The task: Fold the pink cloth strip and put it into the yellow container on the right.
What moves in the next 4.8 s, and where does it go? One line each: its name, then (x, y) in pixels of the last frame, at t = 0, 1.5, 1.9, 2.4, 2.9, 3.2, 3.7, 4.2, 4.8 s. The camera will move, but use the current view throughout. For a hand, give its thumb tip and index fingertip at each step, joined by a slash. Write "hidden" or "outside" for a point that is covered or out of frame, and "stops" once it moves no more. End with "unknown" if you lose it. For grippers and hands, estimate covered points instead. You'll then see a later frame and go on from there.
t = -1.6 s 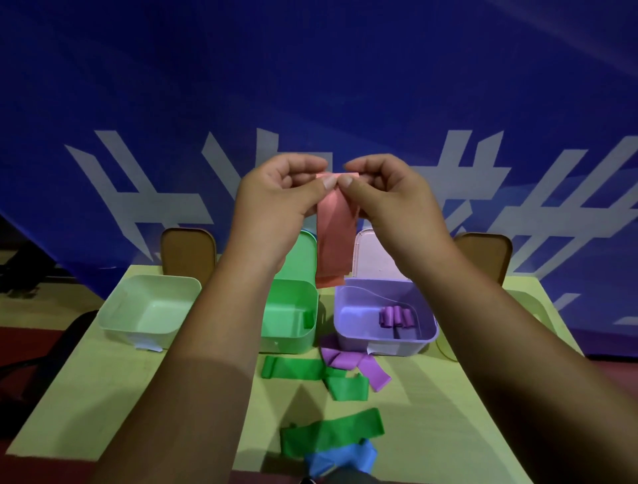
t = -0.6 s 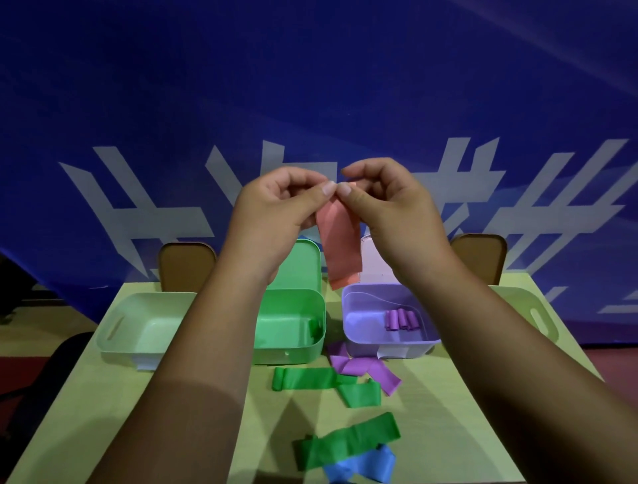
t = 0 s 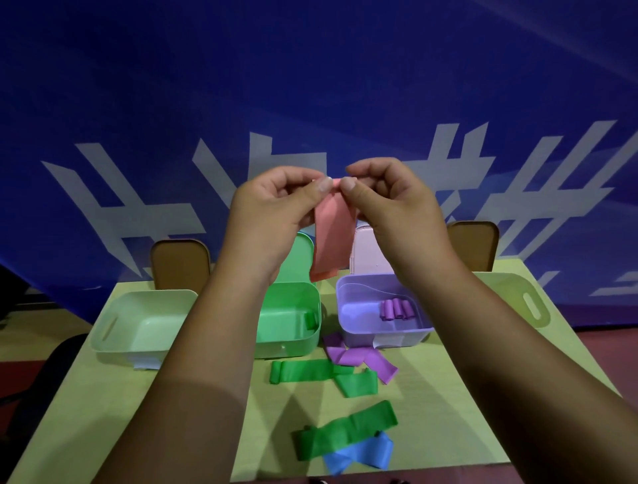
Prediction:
pink cloth strip: (334, 228) (355, 226) (348, 224) (350, 220) (345, 219) (343, 213) (332, 208) (312, 207) (337, 220)
left hand: (324, 187)/(320, 182) (337, 196)/(336, 177) (342, 190)/(336, 179) (338, 184)/(335, 180) (329, 191)/(324, 176) (329, 187)/(328, 182) (319, 187)/(308, 176) (299, 182)/(295, 168) (326, 189)/(325, 180)
right hand: (351, 182)/(351, 176) (366, 183)/(363, 179) (363, 188)/(364, 177) (360, 187)/(359, 175) (356, 178)/(351, 177) (355, 182)/(353, 176) (342, 175)/(341, 173) (332, 174)/(328, 168) (347, 191)/(346, 183)

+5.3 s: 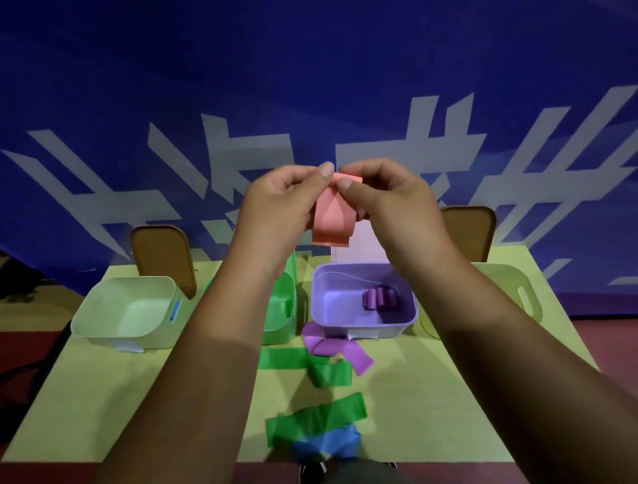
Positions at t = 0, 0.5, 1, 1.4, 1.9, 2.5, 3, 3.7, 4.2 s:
pink cloth strip: (334, 210) (386, 207) (418, 197) (427, 187) (430, 179) (417, 169) (402, 179) (436, 206) (499, 270)
left hand: (329, 170)/(329, 175) (379, 175)/(372, 178) (413, 170)/(400, 171) (415, 174)/(413, 163) (421, 170)/(417, 159) (409, 169)/(407, 156) (386, 189)/(385, 170) (434, 208)/(429, 202) (498, 271)/(495, 267)
right hand: (346, 181)/(345, 174) (392, 180)/(391, 175) (431, 169)/(424, 171) (443, 164)/(435, 168) (450, 162)/(438, 167) (431, 169)/(430, 165) (406, 194)/(416, 177) (428, 222)/(443, 206) (514, 283)/(508, 272)

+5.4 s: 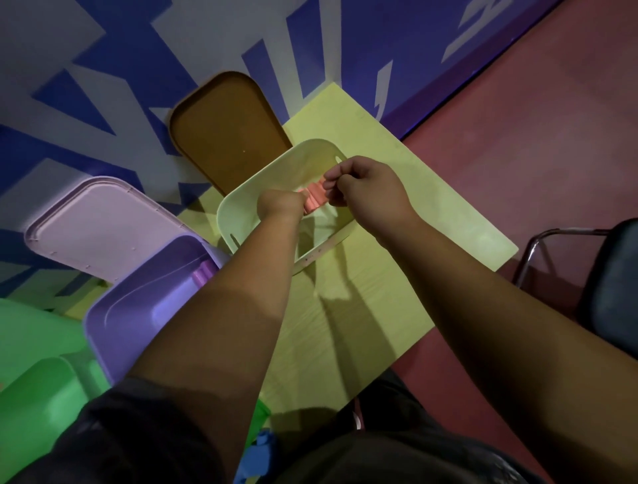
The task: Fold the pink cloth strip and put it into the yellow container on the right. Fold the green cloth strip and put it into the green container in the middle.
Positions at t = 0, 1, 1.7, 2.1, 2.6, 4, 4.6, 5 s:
green cloth strip: (259, 416) (259, 416) (264, 393) (258, 393) (187, 395) outside outside outside
left hand: (307, 198)/(298, 205) (118, 336)/(128, 329) (247, 451)/(231, 428) (219, 449)/(217, 448) (91, 467)/(93, 461) unknown
right hand: (349, 185)/(330, 184) (156, 302)/(152, 310) (243, 406)/(248, 400) (232, 413)/(245, 410) (133, 431)/(129, 437) unknown

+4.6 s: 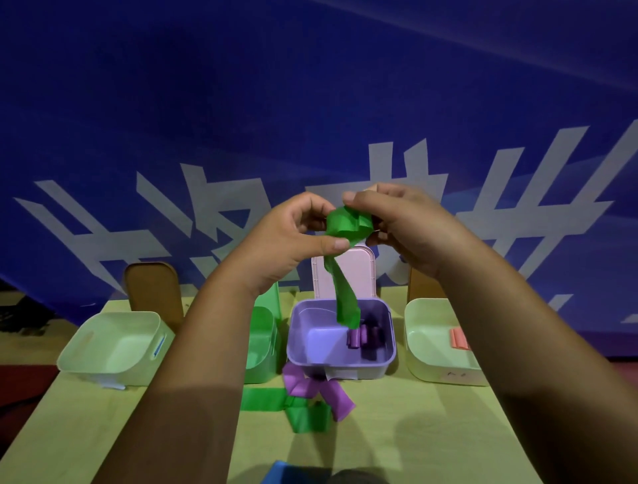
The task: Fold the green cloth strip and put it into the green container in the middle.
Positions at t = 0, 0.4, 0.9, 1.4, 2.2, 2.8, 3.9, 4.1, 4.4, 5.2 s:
green cloth strip: (344, 239) (342, 244) (358, 208) (353, 235) (365, 257) (352, 300) (351, 323) (348, 322) (331, 344) (328, 348)
left hand: (345, 246)/(335, 224) (332, 220)/(332, 218) (329, 219)/(327, 223) (334, 223)/(335, 231) (341, 218)/(347, 224) (334, 243)/(340, 236) (330, 236)/(337, 239) (322, 234)/(328, 237) (310, 234)/(317, 238) (310, 250)/(315, 247)
right hand: (347, 196)/(351, 212) (347, 186)/(365, 232) (363, 192)/(373, 210) (357, 207)/(357, 226) (349, 230)/(356, 235) (342, 244)/(347, 249) (348, 255)/(346, 256) (343, 257)/(341, 258) (333, 252)/(331, 260) (329, 246)/(325, 263)

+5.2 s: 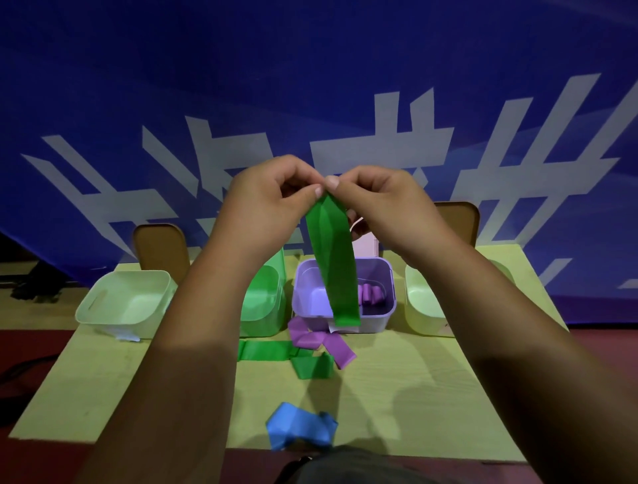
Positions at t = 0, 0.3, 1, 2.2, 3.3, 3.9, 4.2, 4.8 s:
green cloth strip: (335, 256) (338, 246) (344, 242) (361, 216) (341, 201) (350, 203) (347, 201) (349, 196)
left hand: (317, 188)/(321, 184) (317, 186)/(322, 177) (327, 190)/(323, 167) (343, 167)/(337, 151) (329, 154)/(329, 143) (329, 155)/(329, 150) (332, 156)/(330, 144) (330, 153)/(328, 143)
right hand: (335, 182)/(330, 201) (338, 179)/(335, 197) (345, 182)/(338, 182) (357, 166)/(357, 160) (348, 150)/(345, 144) (353, 153)/(349, 145) (353, 147)/(353, 143) (354, 150)/(353, 138)

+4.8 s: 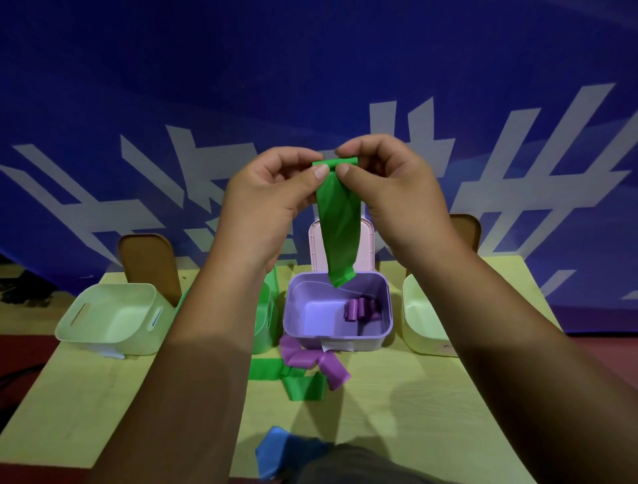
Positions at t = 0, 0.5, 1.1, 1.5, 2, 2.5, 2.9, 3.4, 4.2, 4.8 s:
green cloth strip: (339, 222) (347, 220) (342, 214) (344, 217) (344, 209) (343, 214) (336, 214) (335, 220) (338, 220) (341, 217)
left hand: (319, 174)/(316, 163) (322, 178)/(316, 160) (325, 173)/(322, 156) (330, 172)/(322, 154) (328, 179)/(322, 164) (325, 173)/(325, 161) (319, 173)/(319, 162) (320, 179)/(320, 162) (323, 181)/(320, 161) (332, 184)/(328, 165)
right hand: (345, 172)/(344, 158) (343, 165)/(340, 160) (354, 158)/(348, 156) (352, 160)/(346, 157) (349, 158)/(345, 154) (353, 159)/(349, 151) (348, 169)/(346, 158) (341, 167)/(343, 164) (351, 169)/(349, 170) (353, 175)/(353, 172)

